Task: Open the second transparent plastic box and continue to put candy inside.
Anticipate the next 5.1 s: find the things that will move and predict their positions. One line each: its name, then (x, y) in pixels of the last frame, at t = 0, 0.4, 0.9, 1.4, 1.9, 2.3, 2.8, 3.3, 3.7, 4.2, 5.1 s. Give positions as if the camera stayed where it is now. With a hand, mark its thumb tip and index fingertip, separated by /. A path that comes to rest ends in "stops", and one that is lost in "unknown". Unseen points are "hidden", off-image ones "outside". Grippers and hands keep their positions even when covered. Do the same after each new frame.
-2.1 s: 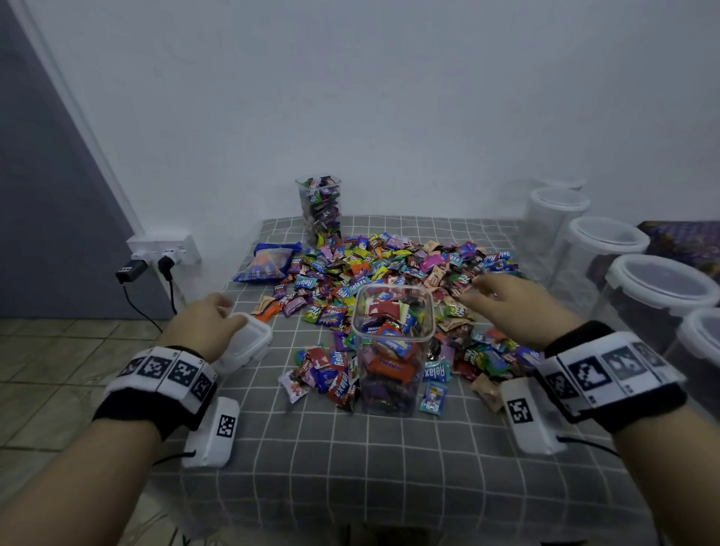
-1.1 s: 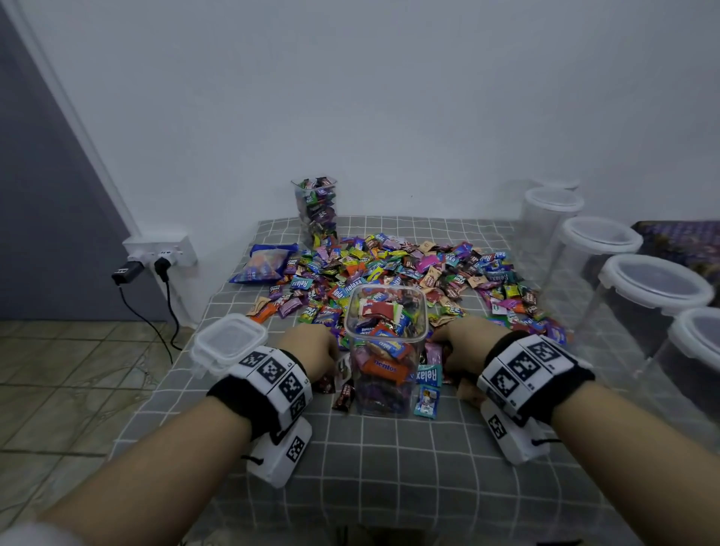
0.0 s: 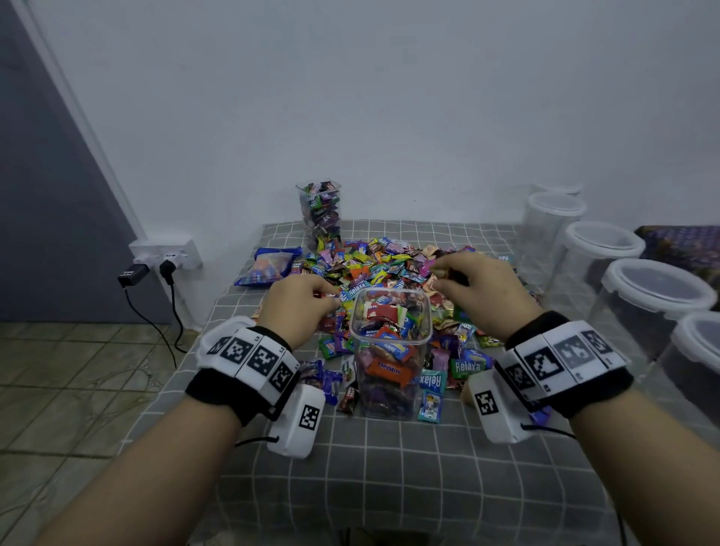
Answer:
handful of red and brown wrapped candies: (330, 297) (334, 278) (335, 272) (352, 252) (395, 291) (405, 316) (392, 314) (392, 314) (392, 314) (392, 314) hidden
handful of mixed wrapped candies: (441, 274) (399, 263) (388, 315) (388, 315) hidden hidden hidden hidden hidden hidden hidden
handful of purple and blue wrapped candies: hidden hidden hidden hidden hidden hidden (315, 374) (332, 381) (337, 358) (335, 347) (341, 278)
handful of assorted wrapped candies: hidden hidden hidden hidden hidden hidden hidden hidden (437, 360) (445, 342) (383, 297)
left hand: (338, 296)/(337, 295) (345, 277)/(345, 275) (346, 268)/(347, 267) (358, 236)/(363, 232) (403, 269)/(408, 256) (418, 315)/(423, 306) (351, 283)/(355, 281) (342, 395)/(337, 337) (326, 370)/(338, 352) (326, 355)/(321, 349) (353, 292)/(333, 294)
right hand: (433, 279)/(427, 265) (387, 269)/(376, 251) (384, 312)/(367, 280) (377, 360)/(413, 272) (379, 360)/(409, 281) (379, 365)/(406, 285) (393, 372)/(410, 278) (433, 394)/(429, 324) (440, 367)/(428, 347) (457, 335)/(440, 335) (390, 287)/(366, 287)

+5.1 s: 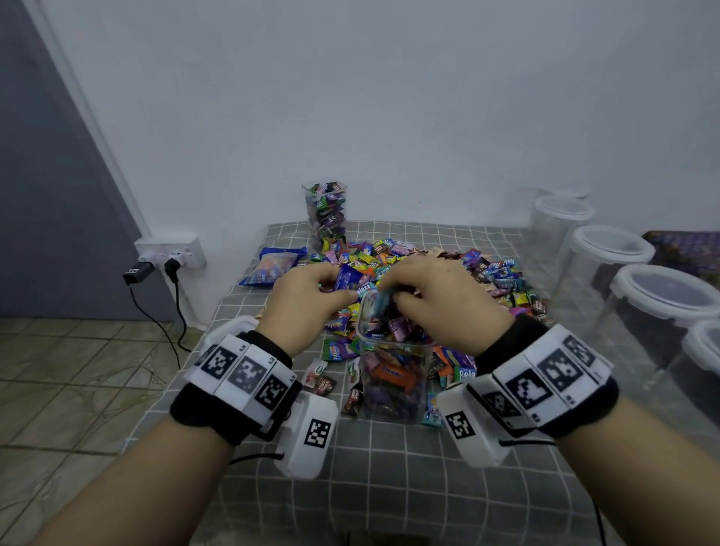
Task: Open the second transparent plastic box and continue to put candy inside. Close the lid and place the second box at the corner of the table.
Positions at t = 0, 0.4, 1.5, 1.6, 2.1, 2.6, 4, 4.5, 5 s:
square clear plastic box of candy: (394, 358) (394, 358) (394, 358) (394, 358) (394, 358) (394, 358) (385, 211) (383, 196) (380, 205)
handful of purple and blue wrapped candies: (348, 279) (345, 272) (413, 322) (414, 321) (415, 328) (399, 321) hidden hidden hidden
handful of assorted wrapped candies: (390, 299) (401, 315) hidden hidden hidden hidden hidden hidden hidden
left hand: (359, 293)/(339, 295) (354, 285)/(346, 288) (406, 298)/(409, 301) (405, 293)/(411, 293) (409, 302)/(421, 303) (381, 271)/(374, 258) (401, 200)/(370, 182) (398, 188)/(360, 179) (396, 186)/(356, 186)
right hand: (398, 289)/(374, 289) (414, 300)/(388, 276) (394, 363)/(407, 297) (394, 362)/(406, 299) (400, 363)/(405, 301) (442, 316)/(416, 303) (430, 359)/(451, 329) (431, 355)/(449, 329) (440, 351)/(449, 325)

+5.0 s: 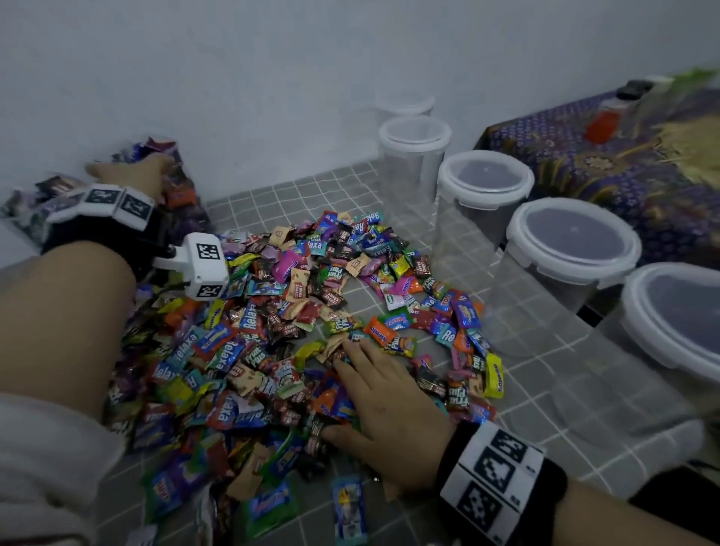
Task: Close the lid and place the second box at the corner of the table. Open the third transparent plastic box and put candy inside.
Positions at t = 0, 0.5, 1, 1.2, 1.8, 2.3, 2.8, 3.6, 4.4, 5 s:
round clear plastic container: (409, 171) (409, 171) (409, 171) (402, 169) (339, 141) (278, 514) outside outside outside outside
round clip-on plastic lid: (414, 133) (414, 133) (419, 133) (408, 131) (317, 70) outside outside outside outside outside
left hand: (174, 153)/(109, 169) (393, 168)/(328, 107) (426, 169)/(376, 142) (421, 161)/(372, 150) (347, 113)/(295, 104) outside/(208, 369) outside/(179, 482) (105, 534)/outside (96, 538)/outside outside
right hand: (323, 430)/(327, 349) (321, 424)/(332, 350) (324, 427)/(330, 352) (319, 423)/(329, 351) (323, 423)/(330, 352) (312, 417)/(328, 348) (320, 418)/(331, 350) (210, 432)/(248, 407) (211, 475)/(200, 473) (201, 464)/(230, 420)

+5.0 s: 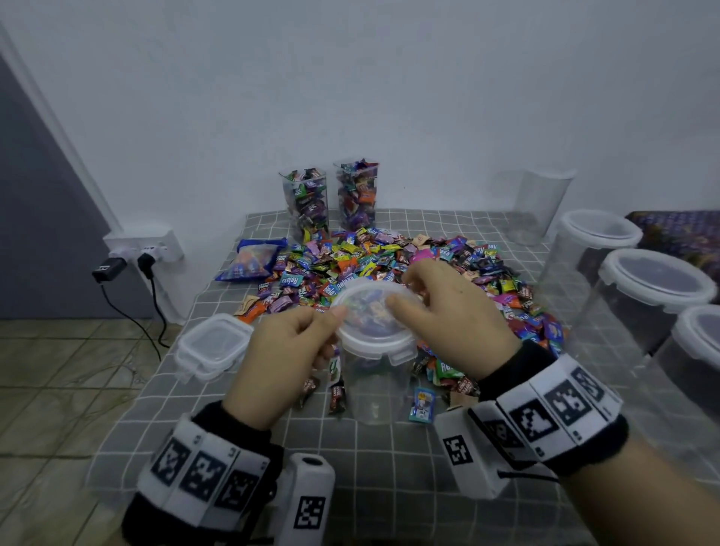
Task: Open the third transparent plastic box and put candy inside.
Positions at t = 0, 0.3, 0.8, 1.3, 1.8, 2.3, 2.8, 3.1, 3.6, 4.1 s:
round clip-on plastic lid: (377, 316) (370, 313) (371, 311) (383, 273) (283, 280) (218, 333) (234, 330) (201, 332) stops
left hand: (343, 302)/(334, 345) (355, 321)/(350, 355) (347, 348)/(344, 335) (386, 383)/(359, 298) (263, 285)/(267, 270) (198, 334)/(213, 315) (257, 354)/(256, 317) (323, 400)/(332, 397) (338, 360)/(344, 366) (319, 329)/(323, 330)
right hand: (390, 290)/(400, 286) (387, 300)/(372, 266) (347, 356)/(368, 273) (359, 309)/(394, 244) (314, 326)/(331, 263) (358, 359)/(392, 276) (388, 369)/(402, 275) (441, 409)/(424, 405) (417, 353)/(410, 359) (505, 388)/(519, 382)

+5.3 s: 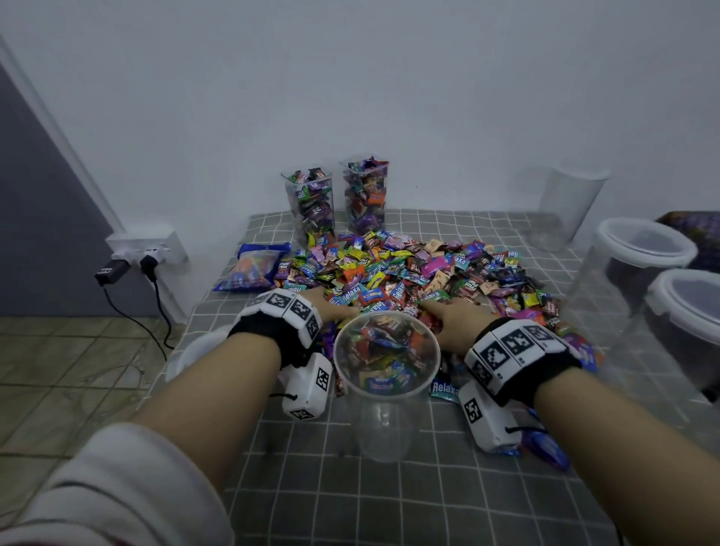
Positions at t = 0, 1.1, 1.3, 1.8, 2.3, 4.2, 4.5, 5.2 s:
handful of red and orange wrapped candies: (429, 316) (449, 291) (446, 264) (388, 331) (386, 445) stops
handful of yellow and pink wrapped candies: hidden (334, 266) (334, 264) (333, 276) (357, 277) (387, 416) stops
left hand: (358, 307)/(321, 290) (352, 265)/(347, 253) (353, 266)/(351, 254) (359, 273)/(359, 258) (389, 272)/(391, 257) unknown
right hand: (411, 345)/(419, 298) (451, 294)/(451, 298) (439, 267)/(437, 269) (385, 330)/(385, 329) (373, 393)/(389, 291) (391, 356)/(385, 312) (391, 345)/(402, 346) (419, 312)/(422, 315)

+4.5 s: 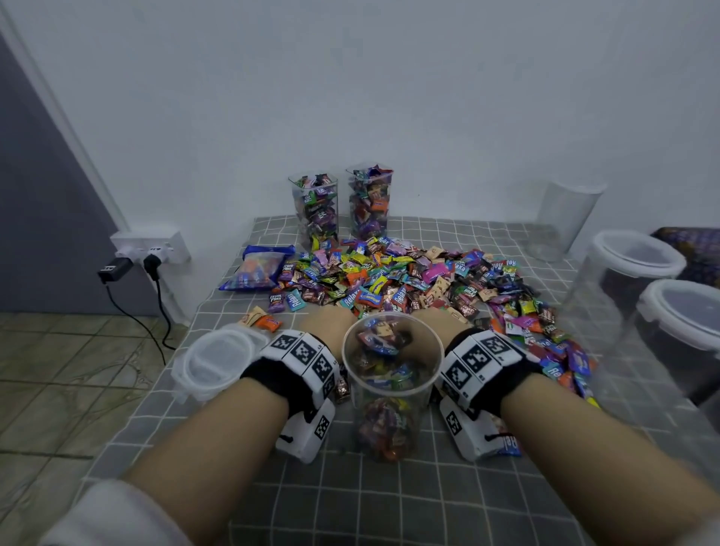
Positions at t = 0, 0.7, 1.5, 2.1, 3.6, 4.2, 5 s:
handful of teal and yellow wrapped candies: hidden (350, 296) (343, 277) (358, 280) (379, 406) stops
handful of dark wrapped candies: hidden (432, 309) (397, 331) (383, 428) hidden hidden hidden
left hand: (355, 337)/(347, 343) (359, 297)/(360, 300) (356, 283)/(365, 282) (377, 287)/(388, 284) (340, 284)/(350, 277) (351, 392)/(333, 321) (330, 340)/(326, 346)
right hand: (393, 347)/(403, 349) (421, 314)/(423, 318) (389, 334)/(382, 329) (384, 383)/(395, 292) (408, 337)/(408, 294) (426, 389)/(427, 310) (436, 347)/(440, 365)

